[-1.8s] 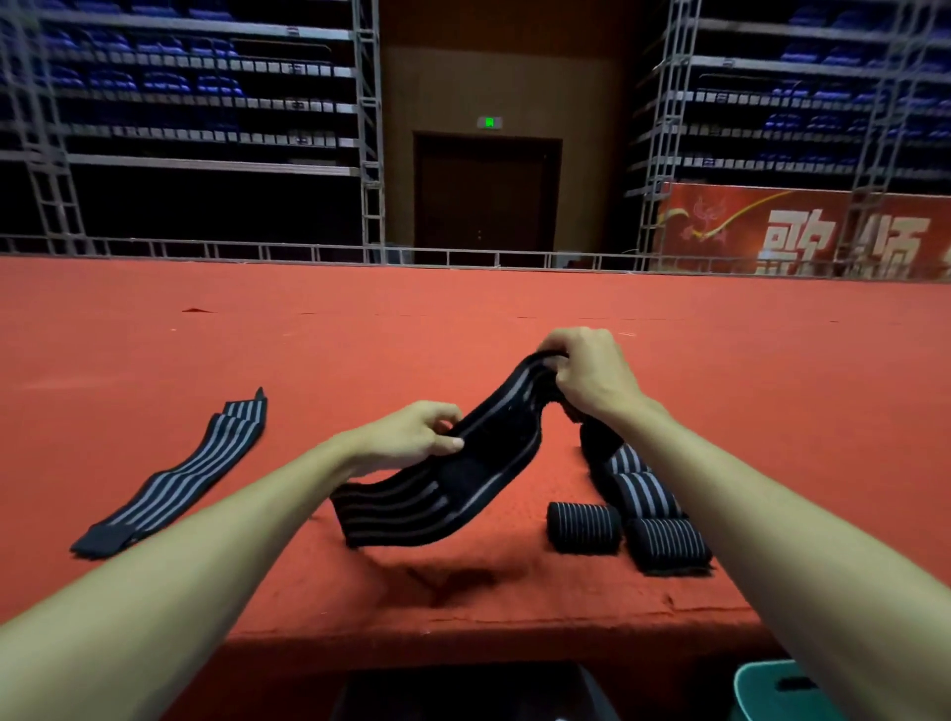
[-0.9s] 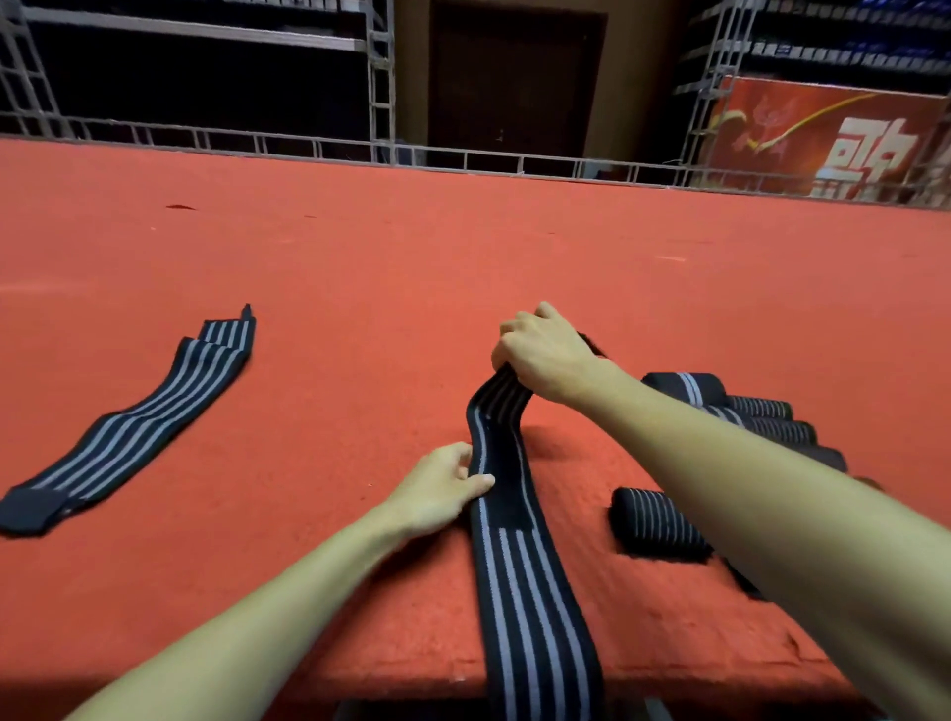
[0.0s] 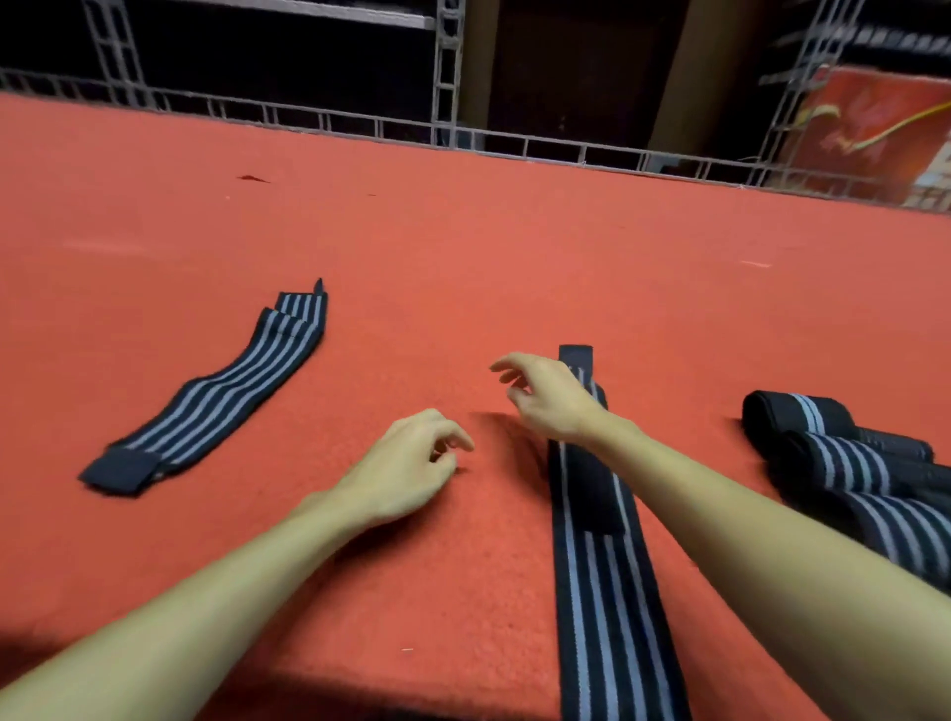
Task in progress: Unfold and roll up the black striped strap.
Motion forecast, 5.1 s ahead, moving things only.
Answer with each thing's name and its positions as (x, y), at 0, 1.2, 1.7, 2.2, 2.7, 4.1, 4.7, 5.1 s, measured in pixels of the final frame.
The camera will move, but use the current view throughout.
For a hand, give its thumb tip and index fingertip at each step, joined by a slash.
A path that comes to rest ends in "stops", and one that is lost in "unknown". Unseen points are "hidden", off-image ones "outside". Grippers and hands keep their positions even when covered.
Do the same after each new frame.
black strap with wide grey stripes: (602, 535) (602, 535) (602, 535) (602, 535) (602, 535) (602, 535) (602, 535) (581, 512)
black strap with wide grey stripes: (226, 394) (342, 412) (417, 433) (504, 402) (504, 409) (481, 506) (451, 539) (451, 539)
left hand: (451, 452)/(476, 445) (395, 475)/(395, 446) (463, 468)/(484, 457) (460, 437)/(475, 437) (513, 346)/(532, 357) (484, 409)/(473, 406) (561, 426)/(571, 431) (566, 419)/(564, 424)
right hand: (515, 389)/(492, 372) (421, 457)/(418, 440) (562, 452)/(571, 441) (699, 288)/(703, 301) (700, 245)/(695, 250) (527, 350)/(534, 343) (606, 392)/(611, 386) (584, 386)/(592, 383)

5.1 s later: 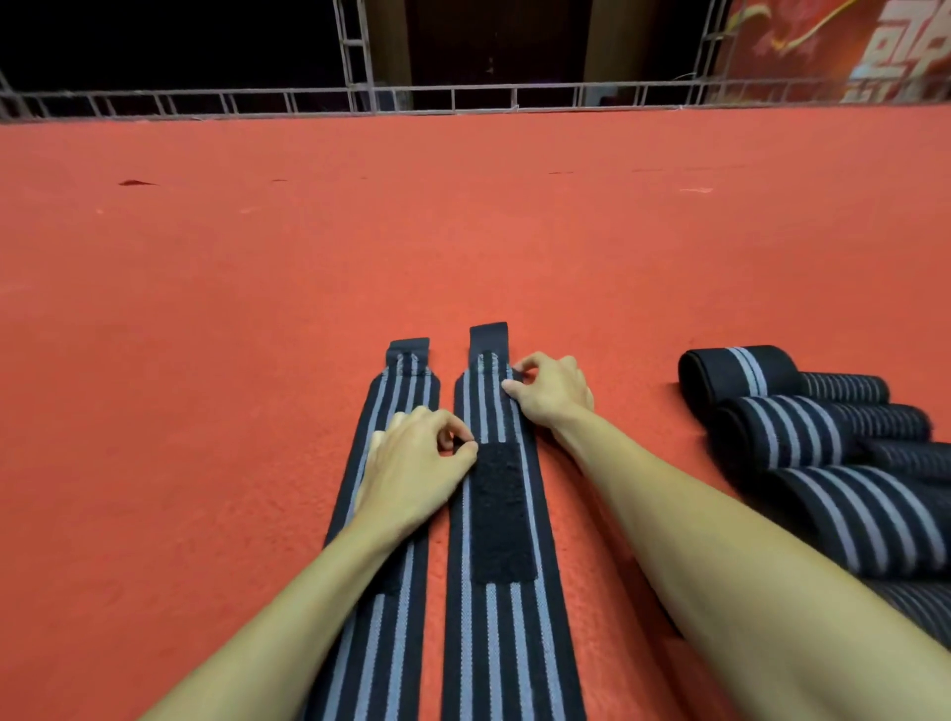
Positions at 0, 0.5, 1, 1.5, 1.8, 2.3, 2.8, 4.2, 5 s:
black strap with wide grey stripes: (502, 543) (506, 553) outside outside (363, 633) (392, 502) (397, 487) hidden (462, 569)
left hand: (473, 432)/(472, 438) (498, 468)/(466, 475) (444, 620)/(506, 532) (341, 613)/(374, 592) (319, 464)/(336, 466) (377, 371)/(381, 369) (384, 365)/(385, 361) (353, 228)/(443, 255) (432, 406)/(447, 376)
right hand: (504, 377)/(516, 370) (554, 287)/(559, 276) (519, 227)/(518, 239) (429, 367)/(416, 356) (427, 404)/(417, 396) (418, 371)/(419, 370) (425, 369)/(428, 367) (429, 196)/(421, 220) (478, 410)/(466, 389)

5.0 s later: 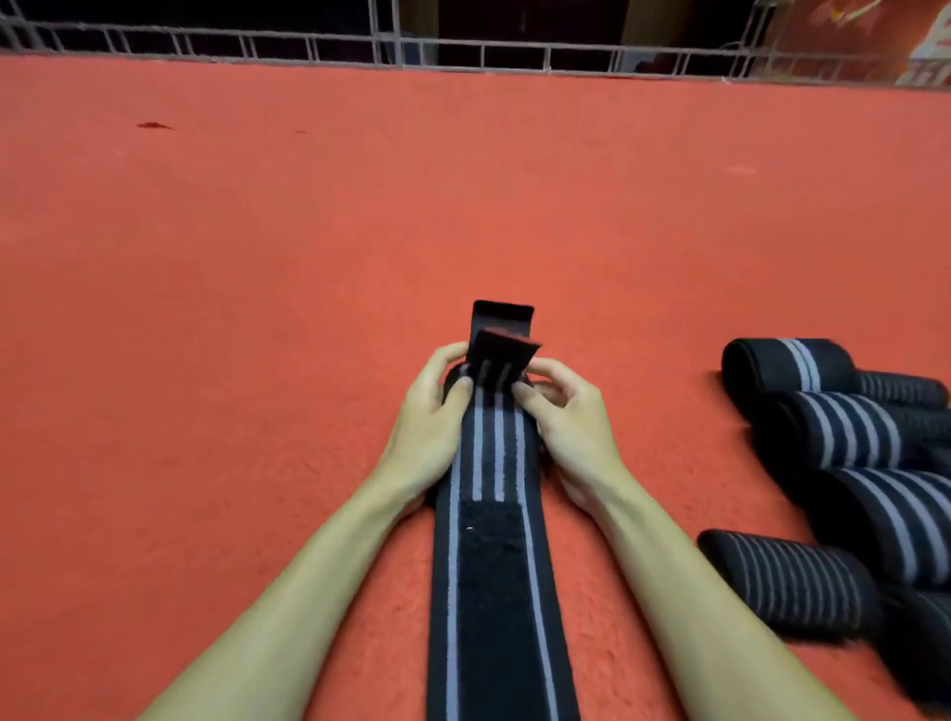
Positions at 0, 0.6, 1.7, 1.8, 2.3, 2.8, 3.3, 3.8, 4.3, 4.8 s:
black strap with wide grey stripes: (495, 543) (492, 554) (494, 510) (496, 507) (489, 490) (491, 491) (484, 474) (481, 474) (487, 460) (481, 452)
left hand: (468, 378)/(486, 348) (483, 405)/(488, 387) (484, 382)/(476, 363) (485, 388)/(485, 371) (479, 403)/(484, 364) (493, 417)/(474, 345) (488, 401)/(466, 360) (472, 437)/(474, 378) (486, 386)/(474, 368) (475, 433)/(479, 372)
right hand: (514, 386)/(504, 364) (517, 399)/(496, 381) (492, 395)/(506, 369) (495, 400)/(511, 369) (511, 364)/(498, 363) (496, 388)/(483, 371) (494, 417)/(500, 358) (487, 371)/(483, 377) (496, 407)/(500, 356) (510, 363)/(488, 362)

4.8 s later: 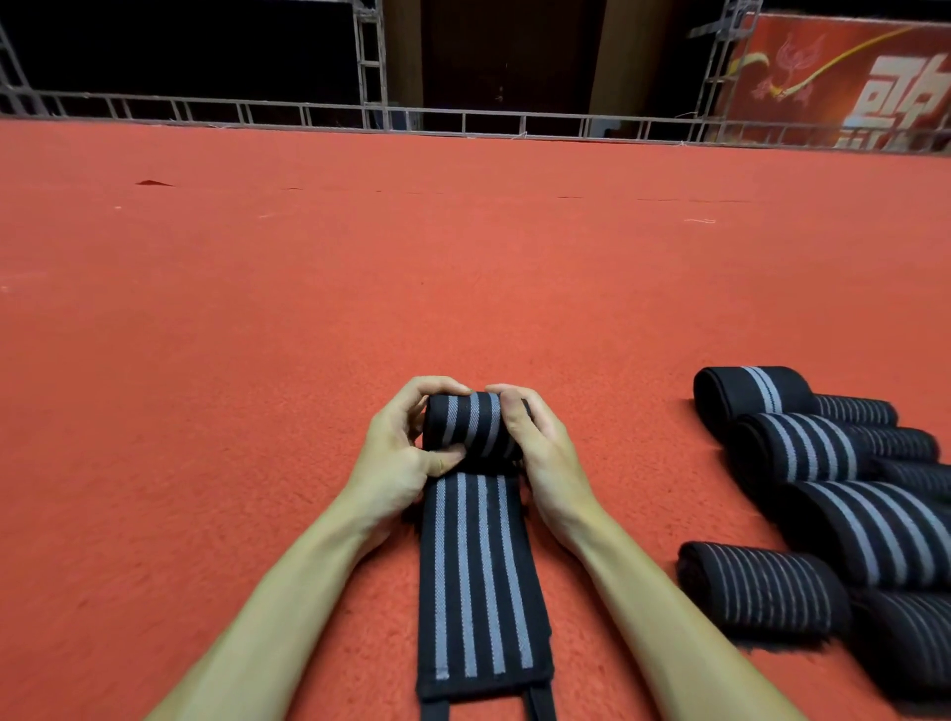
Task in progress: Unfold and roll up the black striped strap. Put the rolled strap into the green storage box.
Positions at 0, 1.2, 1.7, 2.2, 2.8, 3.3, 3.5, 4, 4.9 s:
black strap with wide grey stripes: (473, 476) (475, 446) (479, 434) (464, 428) (513, 468) (810, 531) outside outside outside
small thin-striped black roll: (764, 592) (764, 592) (764, 592) (764, 592) (741, 614) outside outside outside outside
right hand: (498, 388)/(477, 391) (515, 383)/(486, 383) (478, 422)/(491, 386) (494, 468)/(509, 391) (746, 641)/(685, 544) outside outside outside outside

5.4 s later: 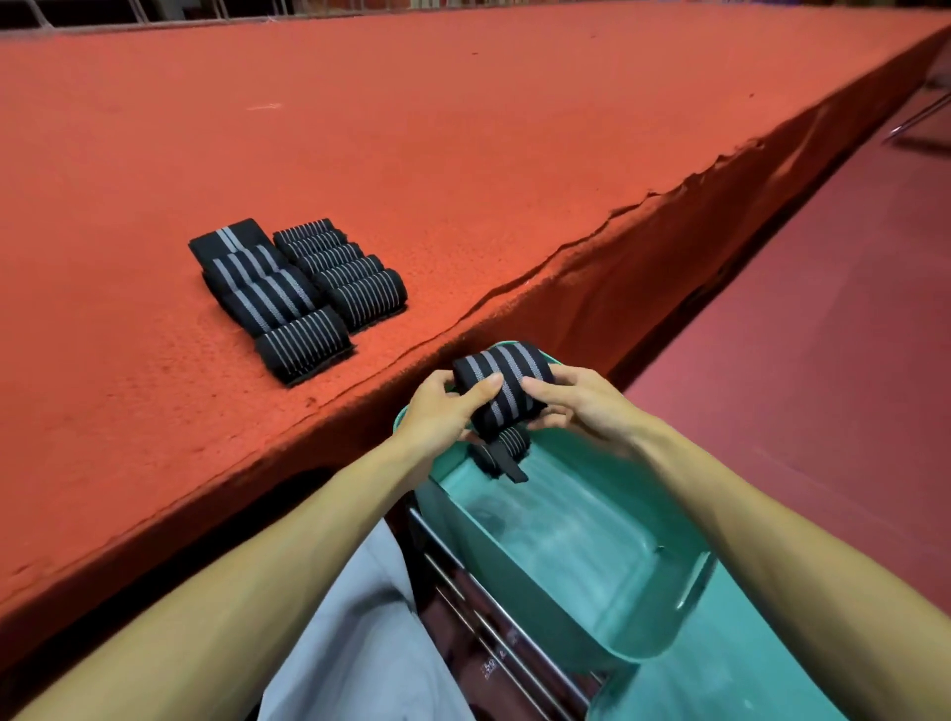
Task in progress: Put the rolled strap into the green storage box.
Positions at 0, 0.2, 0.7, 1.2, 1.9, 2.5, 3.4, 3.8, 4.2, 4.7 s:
black strap with wide grey stripes: (504, 384) (525, 414) (530, 468) (536, 473) stops
thin-striped black roll: (305, 345) (305, 345) (305, 345) (305, 345) (308, 344) (221, 352) (176, 307) (464, 370) (505, 384) (507, 396)
wide-striped black roll: (273, 300) (273, 300) (273, 300) (273, 300) (273, 300) (274, 300) (340, 311) (591, 491) (580, 511) (577, 510)
left hand: (503, 376)/(480, 377) (532, 411)/(508, 425) (479, 404)/(488, 398) (460, 387)/(477, 379) (270, 352)/(270, 332) (233, 375)/(198, 341) (186, 318)/(161, 324) (466, 373)/(443, 364) (505, 390)/(483, 383) (510, 404)/(486, 392)
right hand: (520, 385)/(507, 380) (541, 413)/(536, 413) (545, 462)/(554, 467) (566, 453)/(567, 451) (332, 311)/(326, 302) (280, 317)/(279, 268) (351, 333)/(358, 256) (569, 491)/(577, 437) (566, 501)/(594, 479) (592, 461)/(590, 461)

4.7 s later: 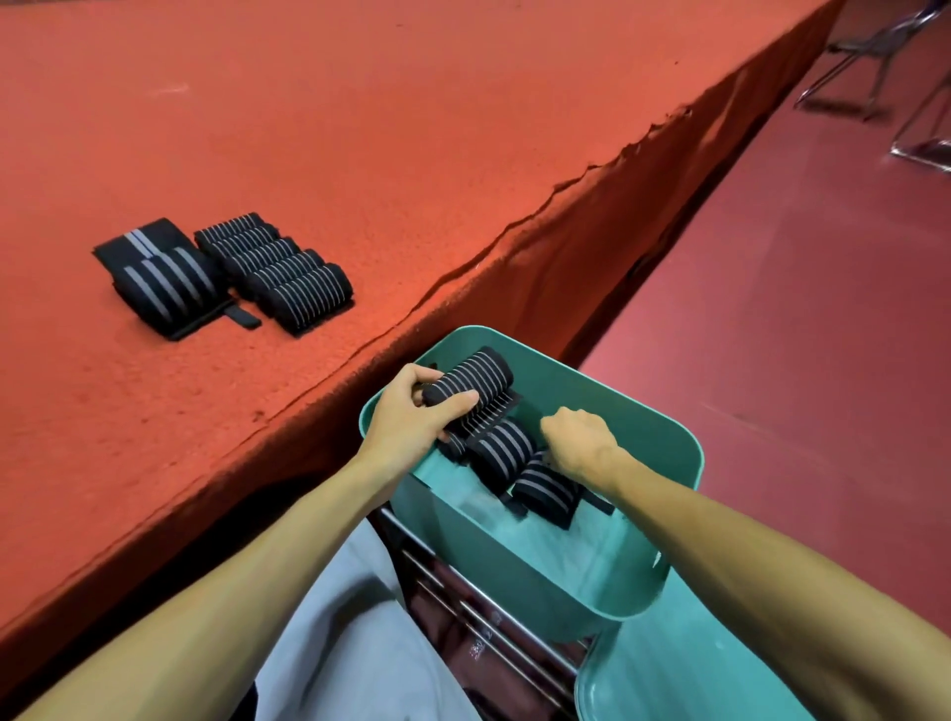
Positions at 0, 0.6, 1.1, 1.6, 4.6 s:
thin-striped black roll: (470, 387) (566, 481) (602, 524) (593, 511) (593, 511)
wide-striped black roll: (172, 285) (172, 285) (172, 285) (172, 285) (6, 281)
black roll with two grey stripes: (143, 245) (143, 245) (143, 245) (143, 245) (251, 257)
left hand: (473, 393)/(448, 383) (534, 452)/(522, 426) (479, 415)/(487, 402) (403, 376)/(415, 365) outside
right hand: (559, 438)/(558, 438) (567, 461)/(557, 430) (611, 498)/(604, 482) (492, 395)/(492, 393) (246, 276)/(238, 199)

